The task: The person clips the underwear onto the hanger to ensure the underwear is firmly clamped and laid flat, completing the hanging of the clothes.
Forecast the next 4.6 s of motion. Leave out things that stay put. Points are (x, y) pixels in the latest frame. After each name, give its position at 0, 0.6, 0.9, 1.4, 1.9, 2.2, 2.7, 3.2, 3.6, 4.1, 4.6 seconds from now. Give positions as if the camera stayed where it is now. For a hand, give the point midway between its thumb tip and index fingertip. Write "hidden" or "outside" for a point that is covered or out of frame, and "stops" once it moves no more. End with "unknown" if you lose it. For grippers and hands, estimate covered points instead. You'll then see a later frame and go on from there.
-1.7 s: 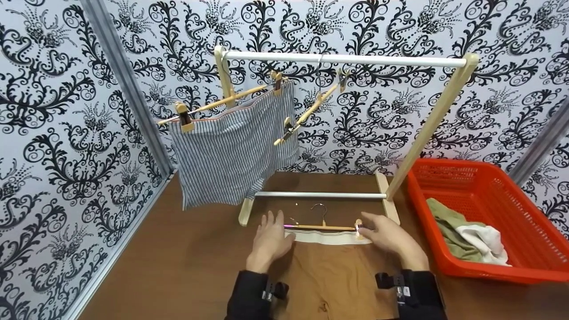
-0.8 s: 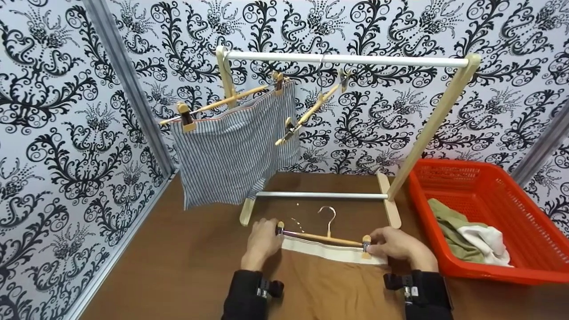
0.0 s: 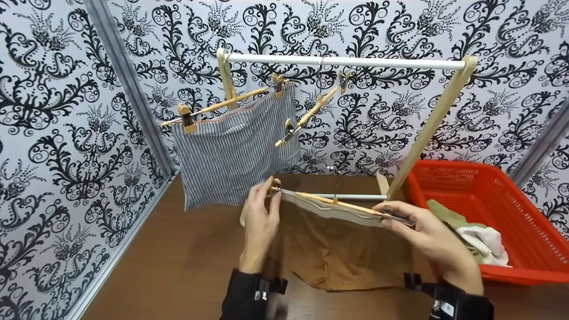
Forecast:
brown underwear with cream waistband: (342, 251) (373, 224) (389, 206) (398, 179) (389, 188) (388, 189) (394, 172) (401, 169) (406, 170) (405, 174) (402, 183)
wooden clip hanger: (335, 202) (363, 176) (400, 159) (421, 144) (403, 146) (401, 138) (409, 112) (417, 104) (421, 111) (420, 113) (420, 116)
left hand: (277, 188) (311, 195) (347, 208) (379, 176) (388, 136) (387, 124) (395, 96) (404, 91) (411, 99) (414, 105) (409, 129)
right hand: (381, 220) (403, 202) (429, 192) (441, 186) (427, 188) (424, 177) (432, 142) (440, 129) (443, 132) (435, 138) (432, 181)

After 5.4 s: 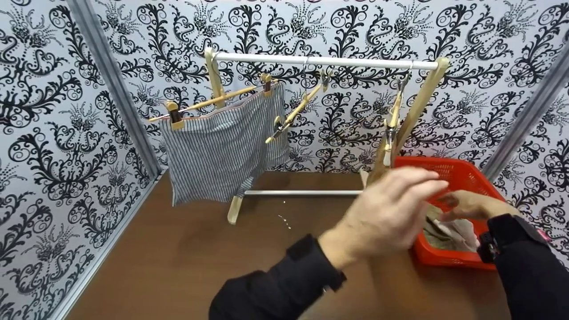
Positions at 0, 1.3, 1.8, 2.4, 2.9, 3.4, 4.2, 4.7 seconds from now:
green underwear with white waistband: (446, 231) (441, 224) (446, 224) (444, 196) (436, 187) (364, 238) (289, 242) (295, 246)
left hand: (434, 192) (442, 234) (446, 232) (432, 212) (425, 213) (318, 225) (256, 204) (261, 214)

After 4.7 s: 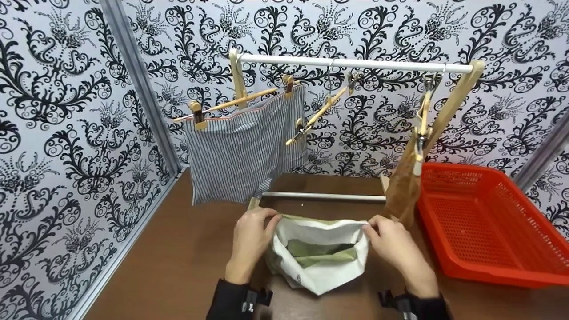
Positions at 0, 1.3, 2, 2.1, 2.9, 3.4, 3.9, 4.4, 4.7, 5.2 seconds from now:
green underwear with white waistband: (318, 252) (322, 254) (318, 239) (319, 239) (324, 237) (314, 254) (313, 250) (310, 262) stops
left hand: (280, 217) (292, 244) (272, 214) (271, 215) (273, 204) (274, 225) (278, 218) (279, 235) (284, 249) (274, 260)
right hand: (366, 232) (359, 254) (377, 218) (381, 214) (392, 215) (379, 254) (380, 249) (366, 253) (360, 267) (362, 263)

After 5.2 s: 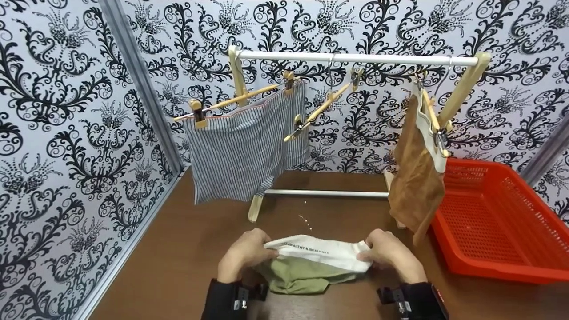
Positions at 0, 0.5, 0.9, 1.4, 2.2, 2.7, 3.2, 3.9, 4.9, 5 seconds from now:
green underwear with white waistband: (313, 263) (314, 228) (321, 231) (324, 236) (325, 275) (330, 277) (333, 277) (320, 231) (341, 251) (341, 252)
left hand: (277, 258) (274, 235) (270, 223) (269, 233) (286, 256) (296, 268) (294, 261) (260, 203) (283, 256) (285, 260)
right hand: (366, 260) (376, 210) (390, 199) (396, 200) (372, 233) (362, 248) (367, 248) (382, 211) (405, 199) (399, 200)

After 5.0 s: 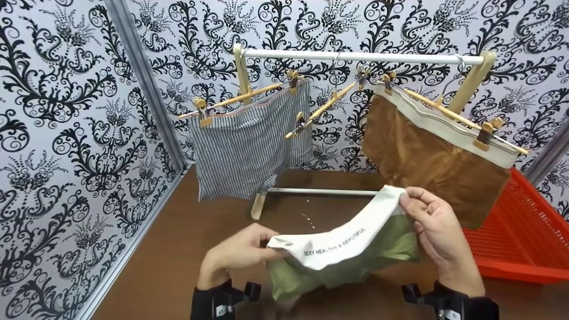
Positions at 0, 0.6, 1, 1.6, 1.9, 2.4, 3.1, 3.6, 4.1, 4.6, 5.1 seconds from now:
green underwear with white waistband: (345, 250) (335, 248) (336, 253) (338, 254) (333, 230) (334, 237) (320, 268) (320, 269) (320, 269) stops
left hand: (289, 257) (282, 221) (290, 220) (289, 223) (272, 202) (265, 200) (270, 231) (273, 212) (299, 263) (310, 273) (319, 296)
right hand: (403, 199) (394, 204) (393, 199) (394, 198) (403, 197) (420, 197) (371, 228) (367, 219) (342, 253) (343, 290) (347, 314)

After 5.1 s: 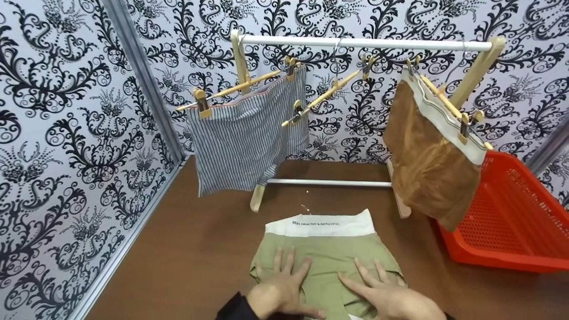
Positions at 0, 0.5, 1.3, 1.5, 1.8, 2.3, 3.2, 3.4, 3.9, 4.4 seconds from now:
right hand: (347, 304) (364, 231) (359, 214) (354, 218) (360, 224) (371, 215) (368, 210) (353, 226) (356, 251) (357, 246)

